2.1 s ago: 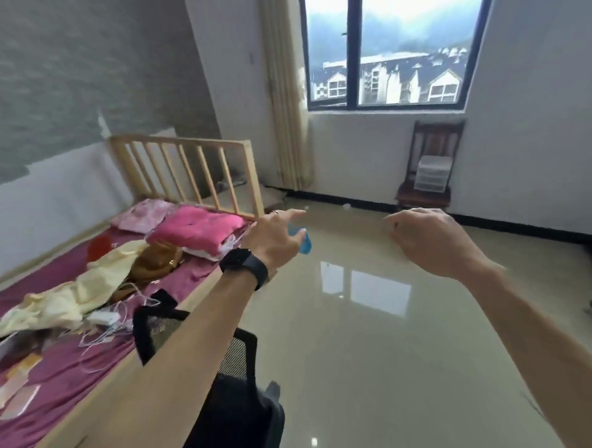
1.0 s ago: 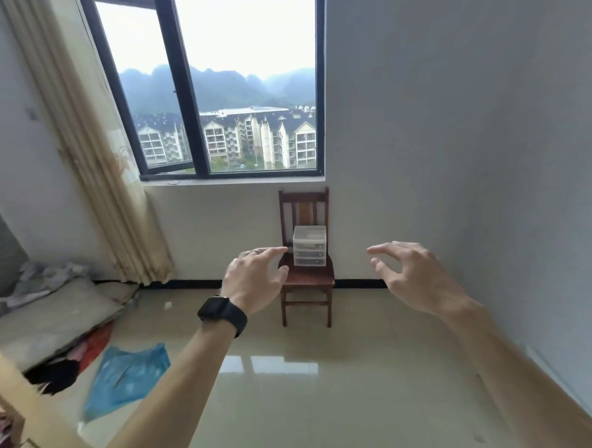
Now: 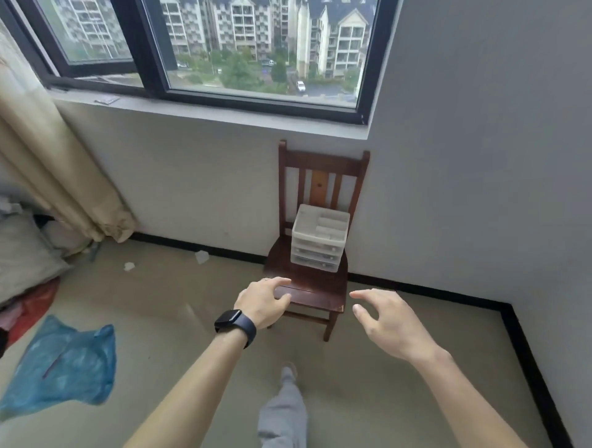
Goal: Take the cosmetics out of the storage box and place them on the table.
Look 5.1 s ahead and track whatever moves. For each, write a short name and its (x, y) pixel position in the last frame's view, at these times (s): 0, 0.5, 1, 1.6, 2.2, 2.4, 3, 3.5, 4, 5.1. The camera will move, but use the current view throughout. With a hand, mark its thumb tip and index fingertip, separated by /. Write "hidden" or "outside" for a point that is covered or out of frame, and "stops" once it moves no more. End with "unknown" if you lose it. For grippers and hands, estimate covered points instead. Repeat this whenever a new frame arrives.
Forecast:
clear plastic drawer: (316, 248) (316, 248) (316, 248) (313, 247) (315, 249) (314, 251) (314, 260) (312, 265) (312, 268) (314, 271)
peach cosmetic tube: hidden hidden hidden hidden hidden (316, 213) (316, 213) (316, 213) (316, 213) (315, 233)
nine-shade eyeshadow palette with black back: hidden hidden hidden hidden hidden hidden (326, 236) (326, 236) (326, 236) (321, 249)
left hand: (289, 295)/(293, 280) (313, 245)/(314, 245) (314, 251)/(314, 249) (315, 246)/(316, 247) (314, 242)/(318, 247) (312, 243)/(313, 250) (311, 259)/(308, 262) (310, 265)/(309, 265) (312, 266)/(307, 270) (305, 256)/(314, 253)
right hand: (356, 305)/(350, 293) (334, 239)/(334, 231) (329, 243)/(330, 228) (328, 242)/(330, 227) (329, 241)/(330, 227) (329, 241)/(329, 227) (329, 242)/(329, 227) (329, 241)/(329, 226) (329, 242)/(329, 226) (327, 264)/(325, 250)

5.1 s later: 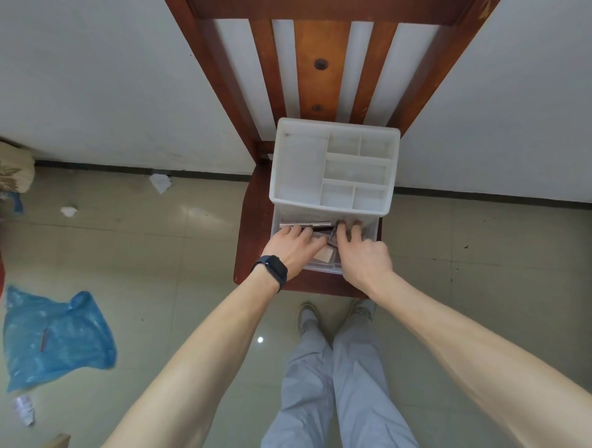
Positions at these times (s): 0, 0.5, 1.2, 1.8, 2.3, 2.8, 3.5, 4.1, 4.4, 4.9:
peach cosmetic tube: (322, 252) (325, 249) (343, 247) outside hidden hidden hidden hidden hidden hidden
nine-shade eyeshadow palette with black back: (337, 236) (351, 247) (373, 249) (464, 274) hidden hidden hidden hidden hidden hidden
left hand: (305, 244)/(322, 231) (310, 241)/(317, 226) (310, 243)/(324, 224) (234, 276)/(216, 267) unknown
right hand: (350, 255)/(345, 221) (361, 250)/(364, 244) (380, 249)/(378, 247) (463, 252)/(464, 243) unknown

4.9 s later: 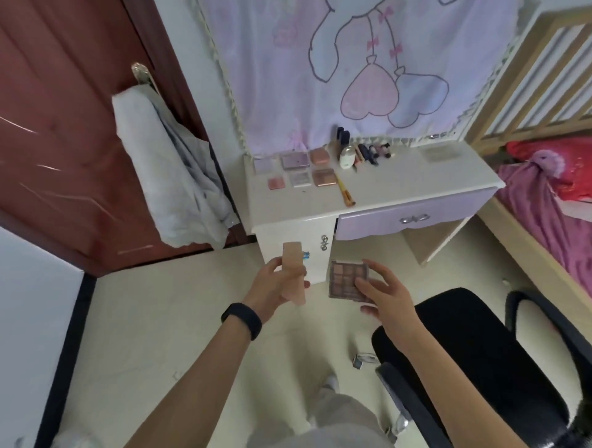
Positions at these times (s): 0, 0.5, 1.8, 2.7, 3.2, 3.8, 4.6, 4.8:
peach cosmetic tube: (293, 272) (278, 219) (234, 189) (355, 152) (349, 151) (349, 154) stops
nine-shade eyeshadow palette with black back: (349, 281) (303, 215) (261, 198) (268, 187) (268, 187) (268, 187) (268, 187) hidden
left hand: (304, 271)/(298, 261) (296, 214)/(286, 213) (239, 190)/(237, 187) (340, 172)/(333, 171) (329, 189)/(328, 178) (331, 184)/(329, 179) (340, 155)/(342, 153) (354, 150)/(356, 150)
right hand: (357, 281)/(360, 263) (309, 219)/(311, 217) (265, 202)/(274, 207) (365, 153)/(363, 152) (352, 148)/(346, 148) (354, 155)/(347, 151) (382, 166)/(380, 162) (388, 174)/(390, 169)

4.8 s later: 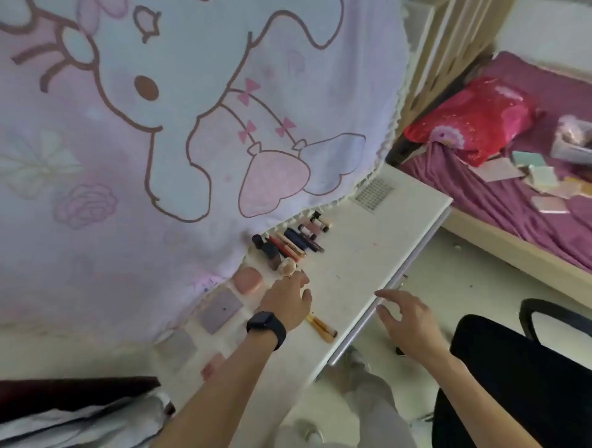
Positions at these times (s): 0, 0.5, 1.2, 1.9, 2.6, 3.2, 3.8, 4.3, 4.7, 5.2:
left hand: (308, 288)/(307, 279) outside unknown
right hand: (378, 310)/(373, 296) outside unknown

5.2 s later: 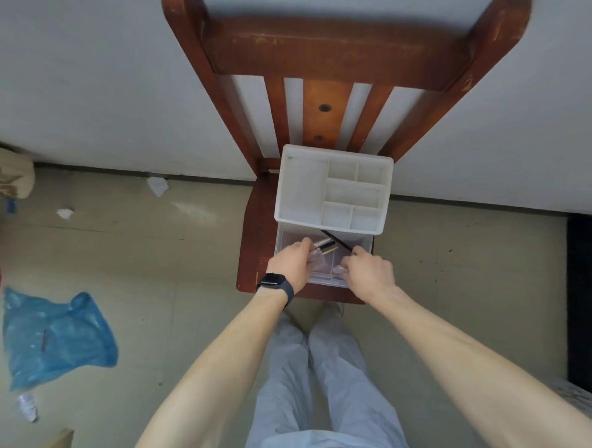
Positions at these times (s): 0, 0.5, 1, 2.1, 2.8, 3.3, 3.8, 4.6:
small clear pink eyeshadow palette: (315, 260) (256, 268) outside hidden hidden hidden hidden outside
small clear white square compact: (339, 272) (332, 301) outside hidden hidden hidden hidden outside
left hand: (313, 258)/(310, 249) (261, 270)/(252, 259) outside unknown
right hand: (347, 269)/(345, 265) (322, 304)/(335, 314) outside unknown

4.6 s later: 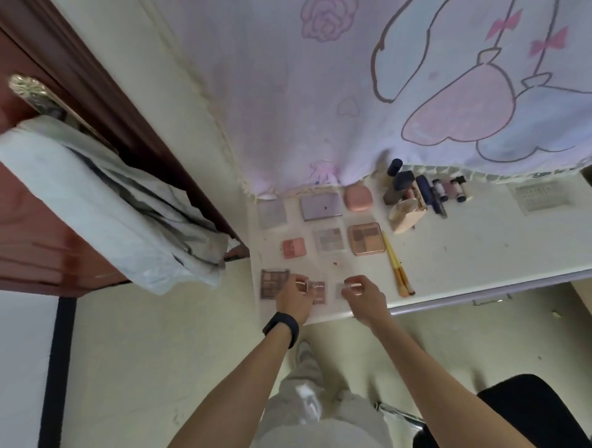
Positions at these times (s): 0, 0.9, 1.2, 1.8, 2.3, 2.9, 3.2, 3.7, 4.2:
nine-shade eyeshadow palette with black back: (274, 284) (277, 288) (277, 293) (277, 305) (277, 318) hidden hidden hidden hidden
small clear white square compact: (346, 290) (338, 283) (335, 281) (335, 281) (335, 281) hidden hidden hidden hidden
left hand: (312, 290)/(308, 284) (288, 301)/(278, 264) (296, 294)/(290, 265) (298, 299)/(288, 264) (423, 385)/(438, 358) unknown
right hand: (345, 288)/(344, 282) (315, 295)/(322, 260) (336, 290)/(338, 268) (350, 297)/(349, 267) outside unknown

